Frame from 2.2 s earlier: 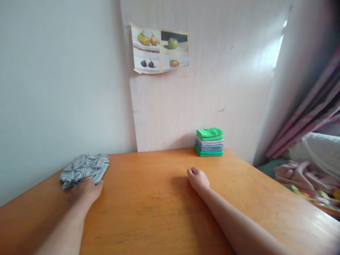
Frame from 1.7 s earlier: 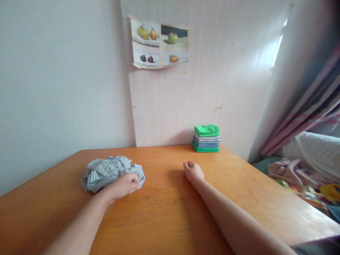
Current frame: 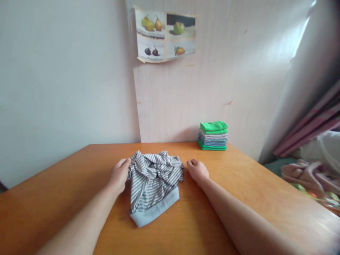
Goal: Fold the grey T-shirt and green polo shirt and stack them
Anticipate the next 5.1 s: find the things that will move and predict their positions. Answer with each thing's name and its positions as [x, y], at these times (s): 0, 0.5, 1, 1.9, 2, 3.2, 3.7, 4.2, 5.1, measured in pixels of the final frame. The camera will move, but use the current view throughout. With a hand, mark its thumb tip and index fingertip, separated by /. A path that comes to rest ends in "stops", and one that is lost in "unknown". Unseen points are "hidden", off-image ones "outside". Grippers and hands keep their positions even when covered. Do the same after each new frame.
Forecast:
grey and white striped collared shirt: [155, 183] [156, 185] [159, 181] [161, 178] [165, 174] [167, 183] stops
left hand: [132, 158]/[133, 161] [150, 177]/[151, 168] [146, 169]/[146, 172] [143, 164]/[153, 175] [146, 168]/[155, 173] [155, 182]/[154, 185] [164, 179]/[162, 179] [165, 182]/[163, 182] [168, 180]/[164, 179]
right hand: [188, 161]/[188, 168] [181, 175]/[177, 170] [197, 155]/[198, 154] [180, 162]/[181, 167] [186, 156]/[186, 159] [174, 176]/[173, 179] [175, 174]/[173, 170] [172, 177]/[172, 178] [170, 178]/[171, 178]

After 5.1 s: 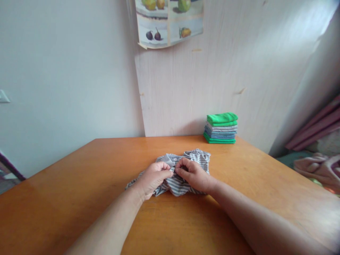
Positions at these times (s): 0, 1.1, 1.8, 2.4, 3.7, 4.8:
right hand: [177, 171]/[178, 172] [179, 174]/[179, 175] [186, 160]/[188, 153] [175, 171]/[176, 174] [172, 171]/[177, 175] [178, 168]/[181, 172]

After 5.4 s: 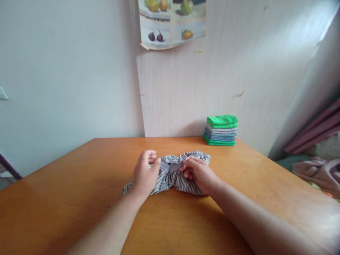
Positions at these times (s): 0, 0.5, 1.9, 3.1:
left hand: [159, 159]/[156, 155] [171, 170]/[170, 173] [174, 174]/[171, 174] [170, 168]/[167, 163]
right hand: [183, 163]/[185, 166] [186, 157]/[186, 160] [178, 174]/[179, 175] [179, 169]/[182, 173]

